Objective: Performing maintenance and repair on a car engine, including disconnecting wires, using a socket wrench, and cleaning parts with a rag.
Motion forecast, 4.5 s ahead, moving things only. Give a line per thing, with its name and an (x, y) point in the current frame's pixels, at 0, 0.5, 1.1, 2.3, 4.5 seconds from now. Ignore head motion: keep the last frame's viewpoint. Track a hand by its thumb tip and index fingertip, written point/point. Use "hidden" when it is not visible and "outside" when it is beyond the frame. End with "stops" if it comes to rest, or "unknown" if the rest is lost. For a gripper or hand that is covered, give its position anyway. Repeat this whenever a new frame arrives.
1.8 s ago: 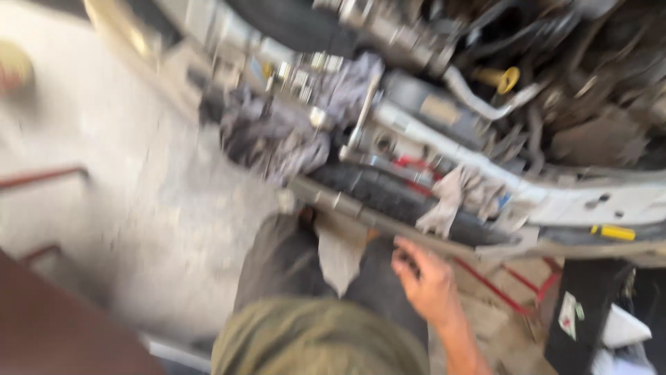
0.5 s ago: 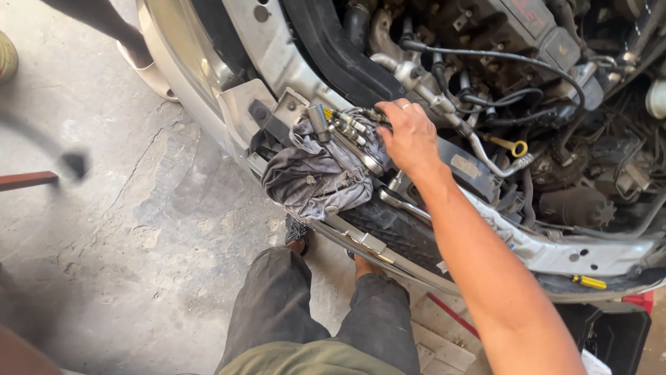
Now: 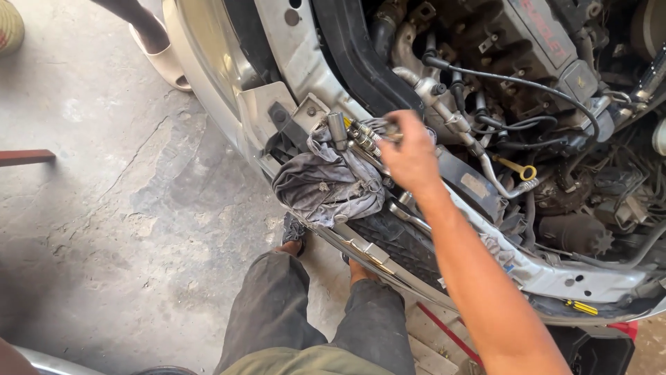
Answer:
bunch of spark plugs: (366, 135) (350, 137) (347, 138) (326, 189) hidden
right hand: (381, 143)/(387, 119) (351, 161)/(359, 128) (350, 157)/(351, 126) (366, 152)/(363, 143) (367, 300)/(364, 290)

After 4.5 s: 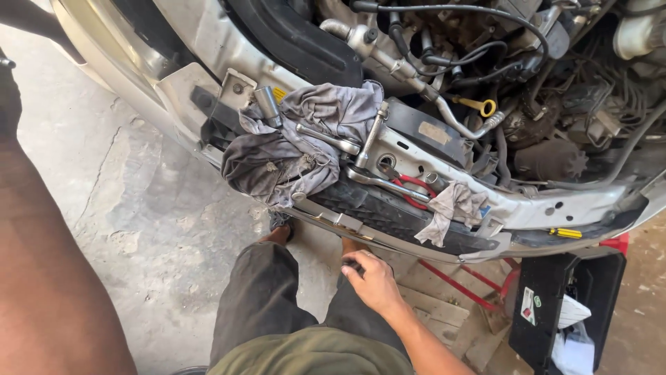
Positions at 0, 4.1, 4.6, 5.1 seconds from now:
right hand: (346, 269)/(343, 260) (548, 363)/(536, 348) (533, 348)/(535, 348) (543, 321)/(557, 319)

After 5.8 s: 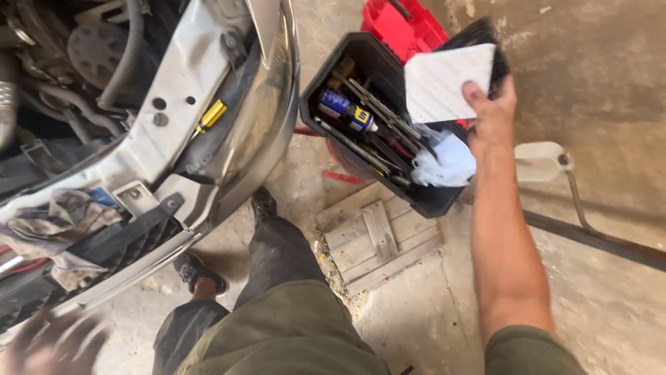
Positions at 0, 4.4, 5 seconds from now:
left hand: (82, 347)/(100, 336) outside outside
right hand: (452, 93)/(475, 68) (391, 182)/(401, 176) (358, 193)/(358, 171)

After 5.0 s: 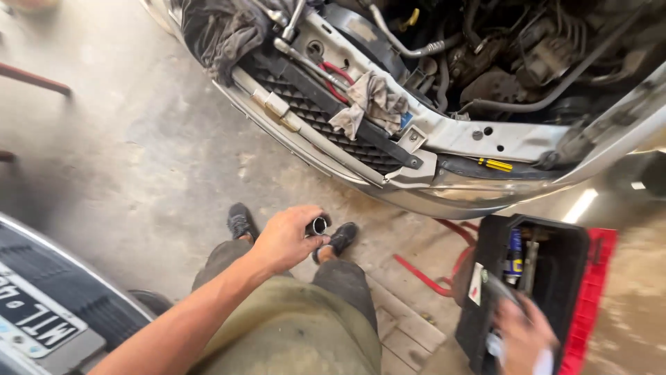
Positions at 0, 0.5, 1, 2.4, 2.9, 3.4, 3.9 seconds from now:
silver spark plug socket: (317, 226) (276, 179) (199, 130) (65, 133) (48, 149) outside outside
left hand: (327, 239)/(322, 228) (126, 202)/(103, 152) (18, 133)/outside outside outside outside outside
right hand: (504, 303)/(516, 294) (157, 174)/(164, 179) (7, 103)/(30, 104) outside outside outside outside

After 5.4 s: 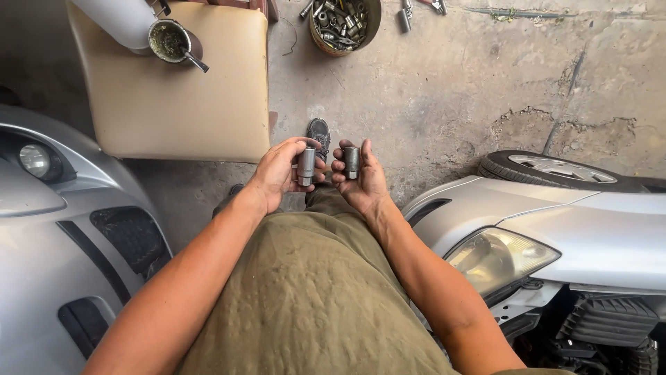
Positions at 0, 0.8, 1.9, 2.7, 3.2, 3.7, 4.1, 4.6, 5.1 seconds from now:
silver spark plug socket: (306, 166) (308, 158) (371, 21) hidden hidden hidden hidden hidden hidden
dark spark plug socket: (351, 161) (369, 143) hidden hidden hidden hidden hidden hidden hidden
left hand: (302, 146)/(318, 143) (313, 132)/(324, 128) (270, 186)/(274, 183) (316, 177)/(328, 180) (333, 275)/(333, 270) (386, 367)/(390, 357) outside (435, 365)/(433, 363) (432, 363)/(426, 359)
right hand: (369, 139)/(343, 141) (384, 123)/(361, 123) (366, 49)/(371, 50) (421, 233)/(369, 189) (327, 298)/(336, 284) outside outside outside outside

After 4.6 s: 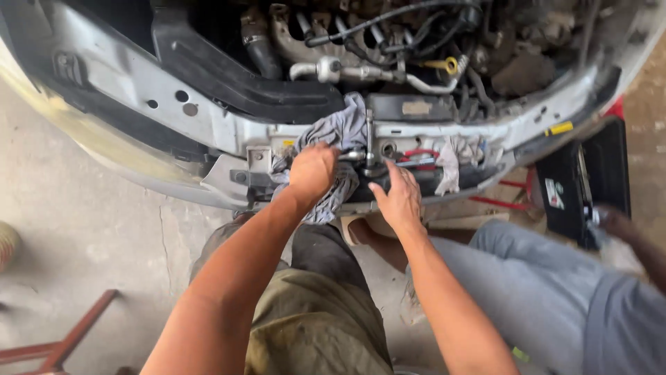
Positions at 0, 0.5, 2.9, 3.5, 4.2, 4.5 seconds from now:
long ratchet wrench: (408, 165) (407, 176) (162, 246) (332, 319) (377, 266) (364, 223)
socket extension bar: (369, 135) (365, 149) (63, 240) (313, 317) hidden hidden
short ratchet wrench: (343, 156) (348, 156) hidden hidden hidden (339, 223)
left hand: (331, 162)/(334, 161) (331, 164)/(330, 168) (58, 226)/(72, 237) (303, 329)/(288, 316) (308, 219)/(286, 192) (350, 261)/(334, 233)
right hand: (372, 185)/(387, 161) (366, 192)/(371, 158) (107, 291)/(105, 247) (355, 299)/(324, 277) (475, 226)/(440, 231) (428, 187)/(400, 197)

